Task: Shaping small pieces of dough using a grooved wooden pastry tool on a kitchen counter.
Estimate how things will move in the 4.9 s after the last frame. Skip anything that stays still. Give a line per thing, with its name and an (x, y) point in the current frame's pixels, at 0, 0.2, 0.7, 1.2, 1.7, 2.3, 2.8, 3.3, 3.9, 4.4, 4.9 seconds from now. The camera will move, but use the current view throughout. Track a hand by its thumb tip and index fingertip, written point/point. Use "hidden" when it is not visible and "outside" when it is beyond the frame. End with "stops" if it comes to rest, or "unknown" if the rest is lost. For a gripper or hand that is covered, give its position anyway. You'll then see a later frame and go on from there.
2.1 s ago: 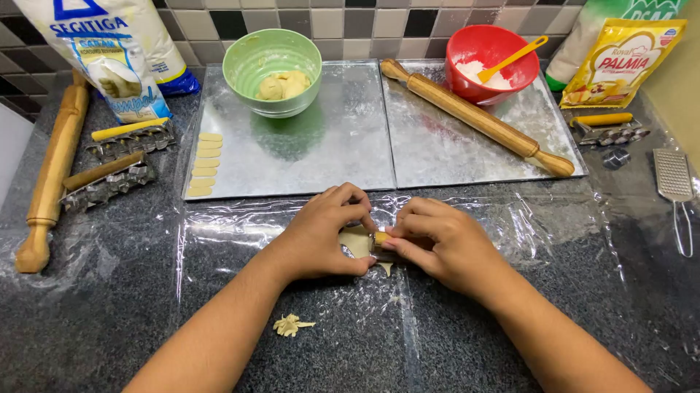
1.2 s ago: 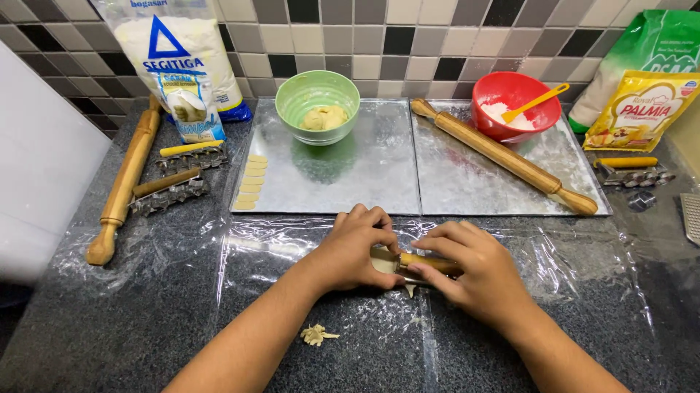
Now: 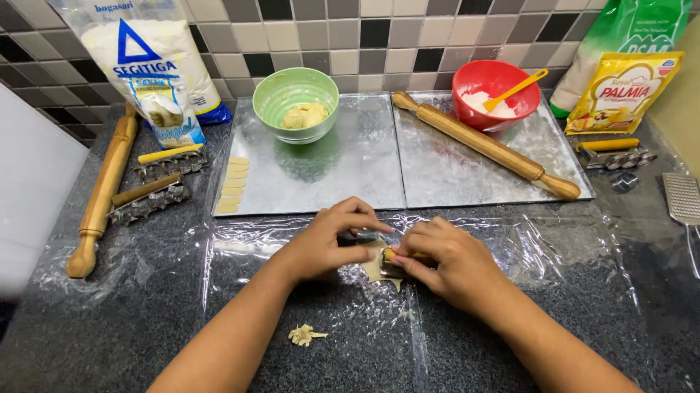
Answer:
metal pastry cutter with wooden handle: (395, 261) (396, 262) (463, 227) (464, 225) stops
flat sheet of dough: (376, 267) (376, 267) (376, 267) (376, 267) (377, 262) (376, 248) (374, 247) (371, 253) (372, 252) (364, 251) (371, 255)
small oval dough piece: hidden hidden hidden hidden hidden hidden (394, 249) (395, 259) (404, 245) (391, 251) (409, 240)
left hand: (374, 257)/(386, 236) (362, 238)/(376, 224) (370, 245)/(383, 240) (378, 244)/(378, 240) (385, 258)/(389, 233) (385, 248)/(387, 217) (383, 251)/(386, 218) (380, 245)/(385, 222) (392, 267)/(390, 259) (383, 258)/(384, 253) (385, 263)/(386, 255)
right hand: (396, 261)/(407, 263) (397, 262)/(408, 260) (457, 222)/(453, 209) (430, 223)/(428, 216) (419, 266)/(426, 274) (394, 256)/(390, 220) (397, 258)/(391, 216) (400, 271)/(390, 237) (404, 250)/(400, 221) (395, 255)/(393, 248) (415, 230)/(414, 232)

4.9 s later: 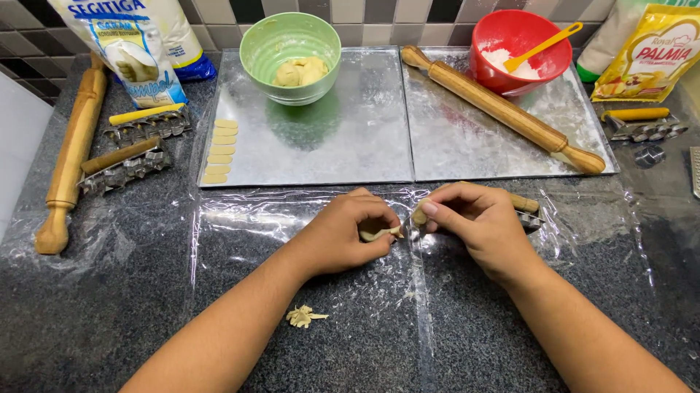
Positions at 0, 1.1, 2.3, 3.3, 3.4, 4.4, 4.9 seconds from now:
small oval dough piece: (419, 216) (414, 226) (412, 216) (411, 206) (411, 205) (275, 139) (254, 124)
left hand: (392, 242)/(393, 233) (414, 229)/(418, 214) (406, 231)/(403, 186) (401, 223)/(392, 177) (401, 218)/(390, 175) (270, 139)/(237, 102) (245, 115)/(225, 87)
right hand: (426, 206)/(424, 208) (417, 214)/(415, 204) (425, 208)/(419, 207) (425, 203)/(412, 206) (424, 205)/(411, 204) (408, 225)/(396, 213) (407, 227)/(397, 214)

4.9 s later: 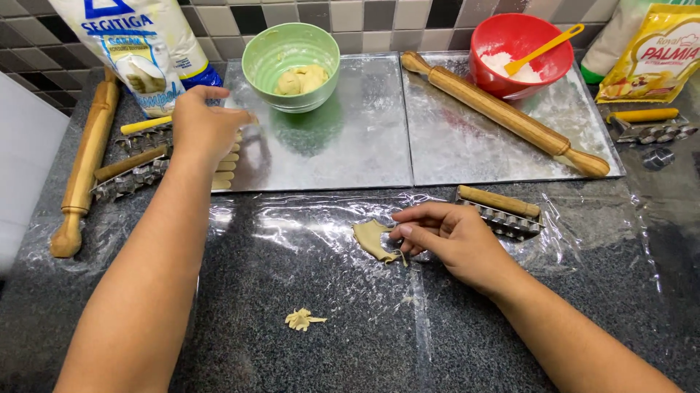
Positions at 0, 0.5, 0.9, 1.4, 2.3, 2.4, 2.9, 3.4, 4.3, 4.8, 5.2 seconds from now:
flat sheet of dough: (374, 240) (374, 240) (374, 240) (374, 240) (375, 244) (370, 244) (379, 239) (387, 251) (373, 211) (364, 194) (356, 184)
small oval dough piece: (252, 132) (243, 122) (236, 123) (230, 122) stops
left hand: (247, 122)/(228, 96) (230, 122)/(209, 101) (223, 114)/(200, 100) (216, 91)/(196, 83) (376, 217)/(358, 226) (377, 223)/(362, 226) (388, 228)/(390, 205) (399, 233)/(399, 216) (379, 203)/(379, 183) (366, 186)/(366, 167) (356, 180)/(357, 160)
right hand: (403, 231)/(394, 218) (401, 231)/(393, 220) (401, 231)/(393, 222) (401, 231)/(393, 225) (397, 238)/(393, 227) (396, 237)/(392, 227) (394, 241)/(393, 194) (402, 228)/(398, 222) (400, 251)/(390, 215) (402, 252)/(390, 225) (391, 256)/(372, 228)

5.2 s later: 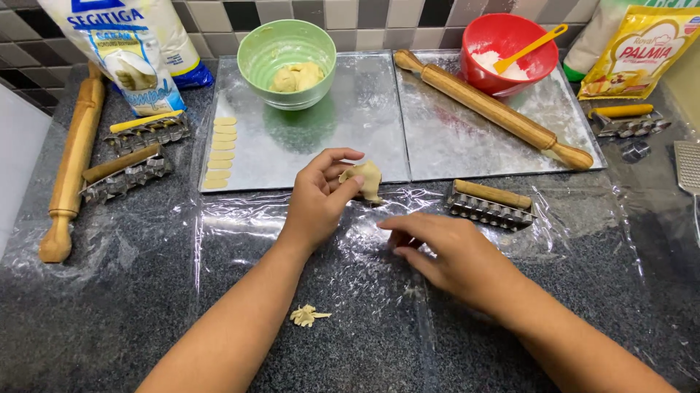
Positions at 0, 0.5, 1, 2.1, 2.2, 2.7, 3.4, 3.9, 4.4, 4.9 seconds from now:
flat sheet of dough: (365, 180) (365, 181) (368, 181) (383, 189) (378, 186) (372, 184) (385, 198) (395, 222) stops
ragged clump of dough scraps: (305, 316) (305, 316) hidden hidden (421, 211) (423, 209) (436, 196) (447, 195) stops
left hand: (359, 177)/(359, 157) (357, 176)/(360, 155) (359, 177)/(361, 157) (393, 213)/(376, 170) (390, 207)/(370, 165) (386, 203)/(366, 163) (386, 198)/(380, 165) (401, 225)/(402, 188) (401, 221)/(399, 185) (396, 212)/(391, 183)
right hand: (397, 250)/(379, 223) (364, 277)/(348, 250) (302, 322)/(309, 321) (413, 223)/(408, 200) (419, 219)/(413, 201) (426, 211)/(424, 197) (437, 210)/(437, 206) (408, 236)/(399, 209) (411, 228)/(408, 193) (404, 242)/(397, 200)

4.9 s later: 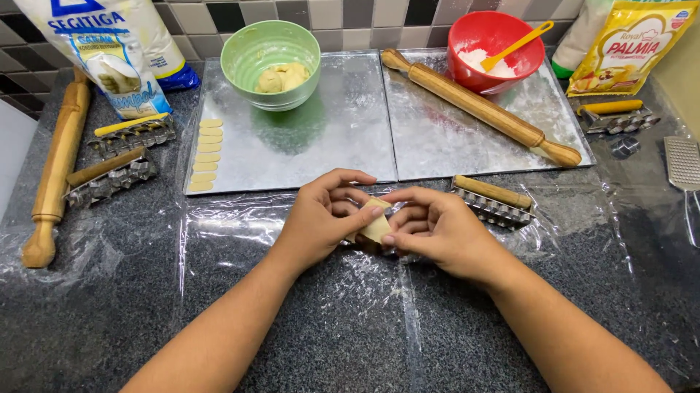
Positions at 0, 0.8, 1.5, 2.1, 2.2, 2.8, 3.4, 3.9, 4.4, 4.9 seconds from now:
metal pastry cutter with wooden handle: (493, 202) (493, 202) (493, 202) (493, 202) (493, 202) (493, 202) (444, 197) (405, 213) stops
flat sheet of dough: (375, 221) (384, 231) (369, 259) (372, 230) (370, 228) stops
left hand: (378, 213)/(373, 184) (385, 230)/(390, 193) (373, 246)/(385, 209) (376, 220)/(373, 184) (373, 214)/(372, 178) (358, 241)/(366, 217) (364, 224)/(378, 208) (378, 246)/(377, 190) (376, 246)/(382, 192) (378, 239)/(382, 188)
right hand: (387, 243)/(380, 200) (385, 235)/(379, 210) (382, 259)/(380, 248) (375, 254)/(376, 204) (385, 247)/(383, 204) (502, 182)/(506, 169) (451, 198)/(448, 177) (420, 217)/(415, 198) (418, 220)/(412, 204) (417, 219)/(407, 201)

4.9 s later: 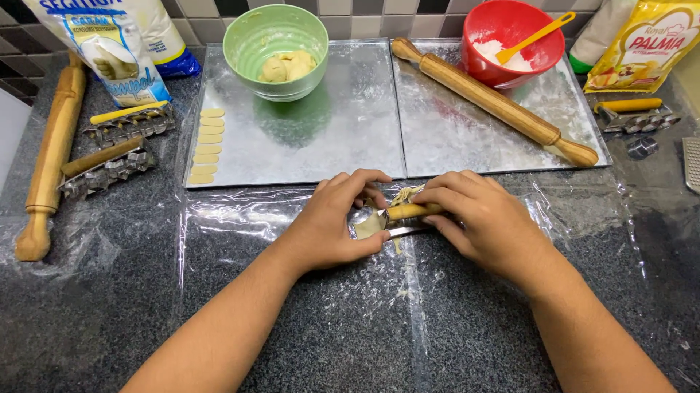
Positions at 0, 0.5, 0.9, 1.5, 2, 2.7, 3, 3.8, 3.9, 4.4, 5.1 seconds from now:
metal pastry cutter with wooden handle: (417, 217) (397, 218) (394, 218) (397, 220) (411, 226) (397, 222) (398, 225) (525, 209) stops
flat sheet of dough: (369, 226) (369, 226) (369, 226) (369, 226) (369, 226) (369, 226) (369, 226) (369, 226) (369, 226) (387, 232) (377, 228)
left hand: (385, 240)/(391, 186) (384, 238)/(390, 181) (387, 243)/(391, 192) (391, 239)/(376, 217) (390, 241)/(377, 216) (397, 242)/(383, 217) (371, 209)/(379, 183) (371, 207)/(372, 200) (370, 205)/(371, 201) (378, 211)/(375, 203) (366, 198)/(371, 181)
right hand: (426, 219)/(417, 200) (397, 215)/(396, 211) (396, 217)/(402, 217) (410, 214)/(403, 206) (409, 219)/(403, 210) (394, 224)/(399, 216) (409, 226)/(398, 208) (468, 186)/(458, 162) (432, 212)/(421, 191) (406, 226)/(396, 202) (391, 236)/(385, 195)

